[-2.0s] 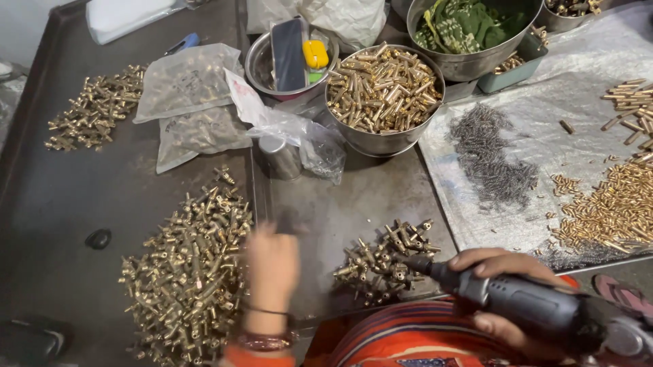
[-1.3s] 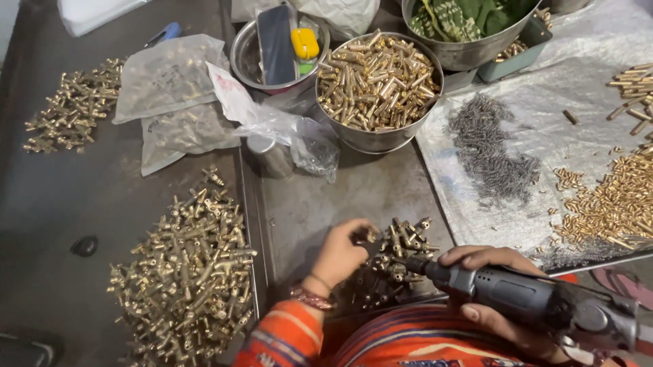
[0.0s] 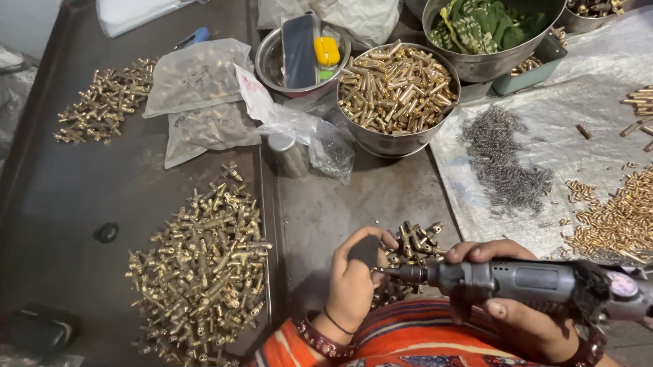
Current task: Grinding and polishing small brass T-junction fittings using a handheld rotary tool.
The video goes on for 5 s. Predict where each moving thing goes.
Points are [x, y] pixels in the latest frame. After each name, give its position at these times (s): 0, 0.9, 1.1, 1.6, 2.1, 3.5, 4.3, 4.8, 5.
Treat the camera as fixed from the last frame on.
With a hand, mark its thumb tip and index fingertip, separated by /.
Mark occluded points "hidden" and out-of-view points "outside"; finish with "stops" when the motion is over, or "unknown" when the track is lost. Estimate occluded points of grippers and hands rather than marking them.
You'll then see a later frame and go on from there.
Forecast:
gray handheld rotary tool: [536, 282] [520, 297] [521, 294] [521, 295] [528, 297] [543, 287] [546, 297] [559, 279] [548, 266]
brass T-junction fitting: [373, 270] [151, 185] stops
brass T-junction fitting: hidden hidden [366, 225] [378, 260] [375, 256] hidden hidden hidden hidden
left hand: [372, 240]/[392, 246] [366, 266]/[354, 254] [365, 244]/[362, 226] [381, 237]/[391, 249] [365, 225]/[391, 248] [393, 248]/[385, 230] [395, 227]/[405, 246] [387, 220]/[409, 240] [390, 229]/[414, 238]
right hand: [494, 307]/[475, 258] [461, 312]/[458, 269] [462, 309]/[459, 268] [462, 306]/[459, 263] [472, 316]/[466, 268] [489, 292]/[494, 252] [484, 309]/[481, 264] [515, 299]/[499, 252] [520, 276]/[494, 243]

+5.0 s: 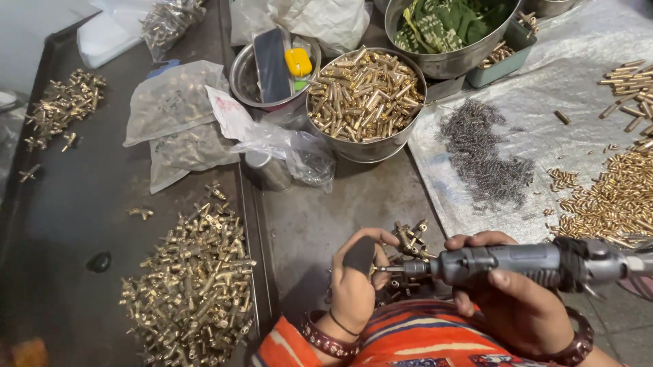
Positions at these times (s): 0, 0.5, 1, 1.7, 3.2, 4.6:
gray handheld rotary tool: [525, 264] [520, 263] [529, 277] [522, 278] [518, 266] [522, 275]
brass T-junction fitting: [373, 268] [385, 269] [373, 273] [371, 278] [384, 283] hidden
left hand: [368, 238]/[393, 245] [379, 250]/[401, 248] [363, 237]/[394, 251] [368, 248]/[394, 251] [377, 263]/[400, 253] [366, 254]/[382, 229]
right hand: [497, 276]/[473, 244] [496, 278]/[471, 243] [501, 297]/[479, 250] [492, 298]/[472, 254] [504, 280]/[474, 246] [473, 287]/[468, 258]

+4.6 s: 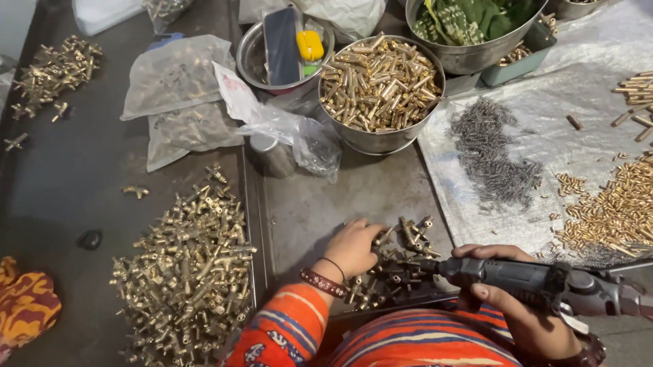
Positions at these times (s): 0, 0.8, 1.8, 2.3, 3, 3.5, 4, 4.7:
gray handheld rotary tool: [531, 281] [529, 266] [516, 276] [532, 295] [515, 288] [514, 279] [511, 284] [513, 265]
brass T-junction fitting: [385, 236] [363, 224] [378, 234] [379, 252] hidden hidden hidden hidden
brass T-junction fitting: hidden hidden hidden hidden [341, 254] [365, 257] [373, 256] [367, 268]
left hand: [368, 249]/[385, 225] [371, 217]/[377, 212] [377, 208]/[394, 221] [378, 229]/[398, 238] [335, 259]/[343, 244] [366, 229]/[380, 236] [374, 233]/[388, 252] [366, 234]/[390, 249]
right hand: [479, 290]/[475, 260] [474, 274]/[476, 241] [462, 291]/[461, 247] [472, 310]/[468, 262] [462, 299]/[460, 262] [457, 290]/[455, 250] [455, 297]/[450, 257] [491, 280]/[470, 246]

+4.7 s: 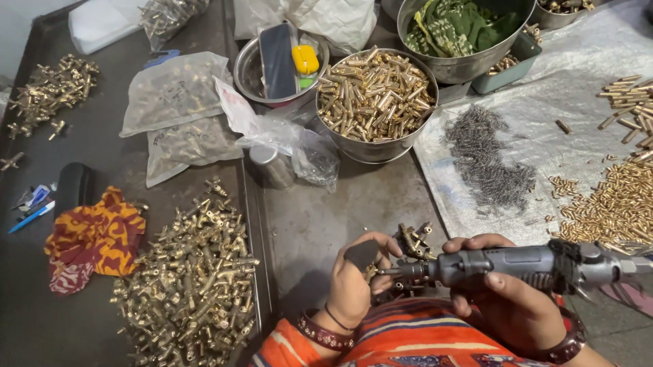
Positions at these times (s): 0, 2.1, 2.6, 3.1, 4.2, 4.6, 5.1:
gray handheld rotary tool: [515, 265] [545, 265] [541, 288] [531, 308] [512, 334] [507, 347] [542, 312]
left hand: [370, 238]/[394, 253] [255, 266]/[258, 263] [338, 293]/[352, 278] [383, 247]/[383, 265] [374, 234]/[393, 246] [374, 240]/[394, 249] [272, 233]/[270, 220]
right hand: [494, 280]/[472, 247] [502, 280]/[496, 241] [490, 292]/[495, 263] [473, 321]/[473, 272] [449, 346]/[449, 298] [444, 356]/[443, 311] [476, 311]/[484, 270]

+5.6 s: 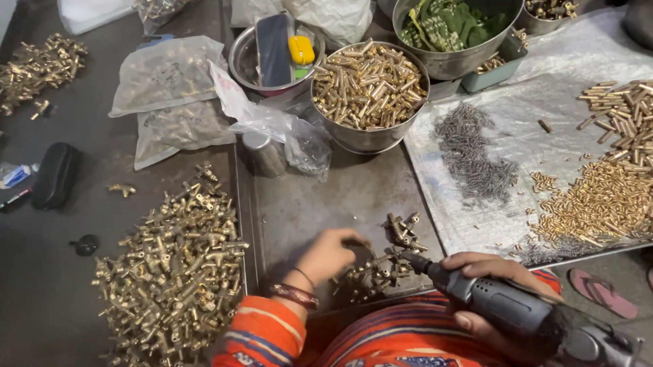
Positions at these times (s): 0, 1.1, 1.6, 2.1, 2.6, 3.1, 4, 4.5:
gray handheld rotary tool: [515, 308] [515, 289] [514, 252] [509, 260] [522, 261] [509, 268] [496, 271] [487, 273]
brass T-junction fitting: hidden [375, 247] [370, 242] [373, 253] [233, 234] hidden hidden hidden
left hand: [356, 256]/[364, 247] [371, 219]/[389, 241] [365, 218]/[383, 227] [366, 225]/[384, 234] [242, 241]/[241, 219] [374, 279]/[385, 252] [358, 236]/[371, 252] [358, 229]/[371, 251]
right hand: [459, 317]/[465, 276] [464, 308]/[462, 264] [478, 271]/[463, 231] [471, 280]/[456, 240] [474, 275]/[472, 237] [463, 285]/[461, 248] [446, 292]/[438, 252] [442, 296]/[433, 254]

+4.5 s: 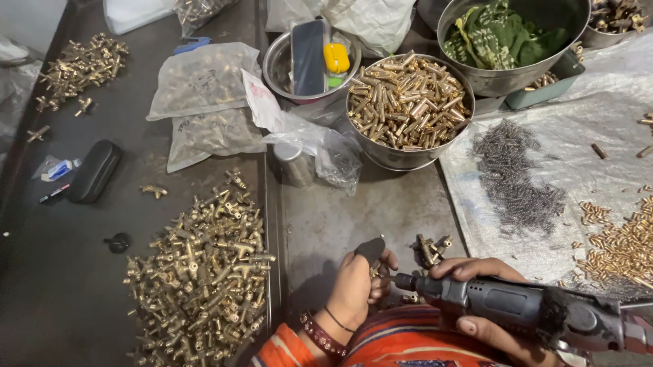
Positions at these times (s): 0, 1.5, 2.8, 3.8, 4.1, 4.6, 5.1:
gray handheld rotary tool: [515, 305] [541, 320] [521, 283] [545, 304] [538, 310] [530, 311] [531, 319]
brass T-junction fitting: [377, 268] [375, 276] [377, 295] hidden hidden hidden hidden
brass T-junction fitting: hidden hidden hidden hidden hidden [349, 252] [326, 251]
left hand: [378, 243]/[390, 266] [375, 249]/[395, 265] [368, 265]/[393, 270] [287, 268]/[285, 249] [358, 308]/[360, 290] [346, 268]/[347, 252] [334, 251]/[337, 241]
right hand: [464, 323]/[457, 278] [486, 336]/[477, 288] [493, 286]/[469, 262] [497, 317]/[486, 277] [476, 322]/[475, 283] [475, 323]/[470, 285] [478, 331]/[473, 293]

